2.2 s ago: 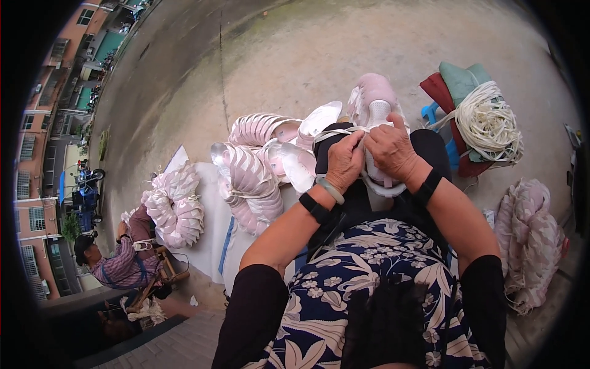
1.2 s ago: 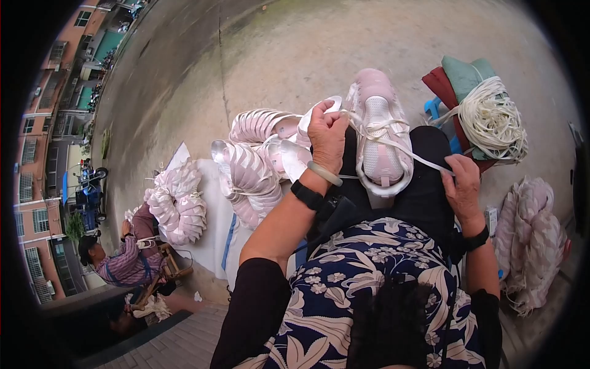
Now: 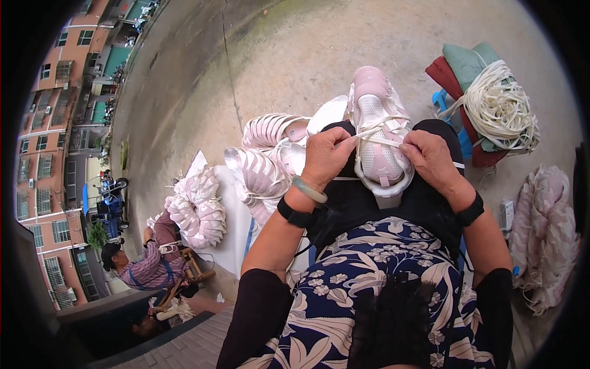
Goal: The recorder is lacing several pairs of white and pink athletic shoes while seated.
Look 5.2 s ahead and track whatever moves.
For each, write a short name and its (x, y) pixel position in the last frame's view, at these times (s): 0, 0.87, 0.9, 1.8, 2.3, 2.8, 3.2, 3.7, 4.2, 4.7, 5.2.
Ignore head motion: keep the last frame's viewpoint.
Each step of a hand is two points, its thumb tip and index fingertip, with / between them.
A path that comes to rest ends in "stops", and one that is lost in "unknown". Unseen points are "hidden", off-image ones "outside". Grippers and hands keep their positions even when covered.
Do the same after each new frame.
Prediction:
left hand: (354, 140)/(349, 147) (365, 149)/(355, 134) (362, 148)/(353, 133) (386, 136)/(383, 129) (368, 161)/(368, 158) (235, 211)/(234, 211) (348, 191)/(340, 157) (363, 167)/(354, 130) (377, 153)/(376, 128) (380, 156)/(383, 133) (350, 140)/(347, 144)
right hand: (405, 147)/(410, 147) (476, 172)/(480, 173) (474, 172)/(477, 172) (400, 142)/(395, 128) (401, 158)/(396, 135) (405, 151)/(402, 130) (405, 143)/(403, 124) (396, 134)/(398, 118) (396, 115)/(397, 118) (393, 121)/(402, 130) (397, 122)/(405, 126)

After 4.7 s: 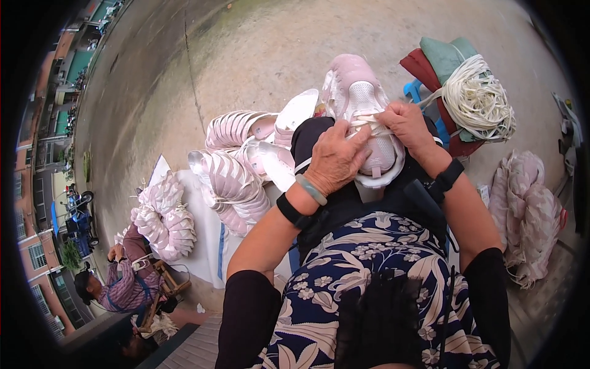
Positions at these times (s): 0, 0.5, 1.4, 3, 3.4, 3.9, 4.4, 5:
white shoelace: (371, 125) (369, 127) (375, 124) (357, 126) (361, 127) (354, 127) (357, 127) (363, 128)
left hand: (365, 153)/(368, 129) (334, 138)/(330, 142) (361, 157)/(347, 158) (341, 157)/(333, 163) unknown
right hand: (376, 115)/(386, 124) (381, 117)/(388, 121) (399, 136)/(404, 134) (397, 167)/(398, 158) (395, 171)/(397, 164) (392, 184)/(399, 180) (402, 165)/(405, 160) (400, 184)/(401, 180)

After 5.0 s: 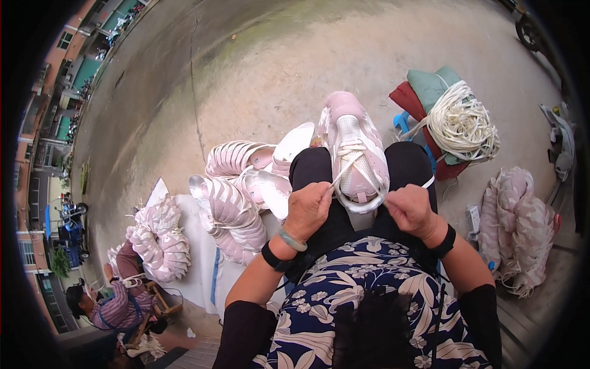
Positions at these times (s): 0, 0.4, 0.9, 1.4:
left hand: (330, 190)/(330, 189) (352, 210)/(350, 208) (348, 170)/(340, 164) (347, 169)/(339, 165)
right hand: (388, 204)/(389, 200) (377, 162)/(380, 156) (366, 158)/(370, 154) (363, 147)/(367, 143)

